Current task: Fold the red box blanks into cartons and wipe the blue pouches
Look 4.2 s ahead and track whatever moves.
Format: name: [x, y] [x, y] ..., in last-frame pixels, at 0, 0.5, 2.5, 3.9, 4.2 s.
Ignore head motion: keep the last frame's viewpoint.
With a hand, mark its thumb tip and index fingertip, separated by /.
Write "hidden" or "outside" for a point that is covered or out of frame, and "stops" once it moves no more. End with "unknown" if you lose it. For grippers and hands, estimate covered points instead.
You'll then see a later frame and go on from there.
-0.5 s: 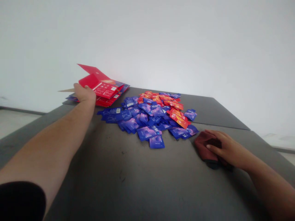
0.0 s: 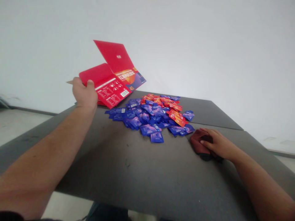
red printed cardboard box: hidden [157, 115] [159, 136] [158, 145] [156, 148]
right hand: [201, 140]/[198, 129] [213, 118]/[209, 111] [227, 147]/[232, 140] unknown

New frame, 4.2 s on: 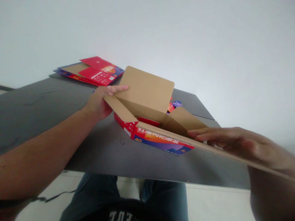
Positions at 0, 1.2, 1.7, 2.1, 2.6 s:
red printed cardboard box: [152, 124] [155, 126] [156, 127] [155, 128] [158, 131]
left hand: [115, 89]/[127, 88] [119, 102]/[128, 94] [132, 122]/[144, 114] [139, 125]/[140, 120] [134, 134]/[140, 130]

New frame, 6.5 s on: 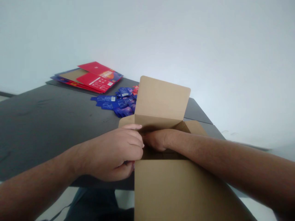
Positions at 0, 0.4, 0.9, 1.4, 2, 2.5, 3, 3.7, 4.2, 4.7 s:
red printed cardboard box: [165, 150] [165, 151] [165, 152] [164, 152] [165, 152] [164, 153] [164, 155] stops
right hand: [151, 151]/[142, 150] [138, 152]/[137, 146] [150, 155]/[137, 151] [149, 155]/[137, 147] [150, 156]/[140, 149] [146, 155]/[136, 147] [147, 146]/[138, 146] [144, 145]/[142, 147] [144, 146]/[142, 148] [145, 147]/[142, 150]

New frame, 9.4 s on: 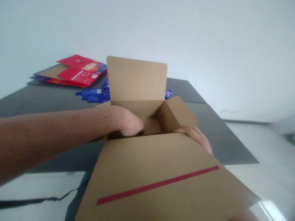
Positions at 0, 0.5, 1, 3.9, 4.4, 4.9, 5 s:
red printed cardboard box: [145, 134] [146, 131] [187, 85] [181, 72] stops
right hand: [178, 142]/[174, 134] [186, 137]/[179, 132] [217, 94]/[217, 96] [180, 78]/[180, 79] [175, 78]/[175, 79] [182, 86]/[181, 84] [177, 94]/[174, 92]

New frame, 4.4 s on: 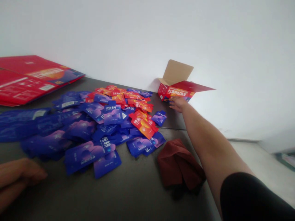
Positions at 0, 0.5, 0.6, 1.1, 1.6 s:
right hand: [169, 96]/[169, 97] [181, 112]/[179, 108] [176, 130]/[171, 126] [120, 194]/[114, 176] [125, 195]/[118, 182]

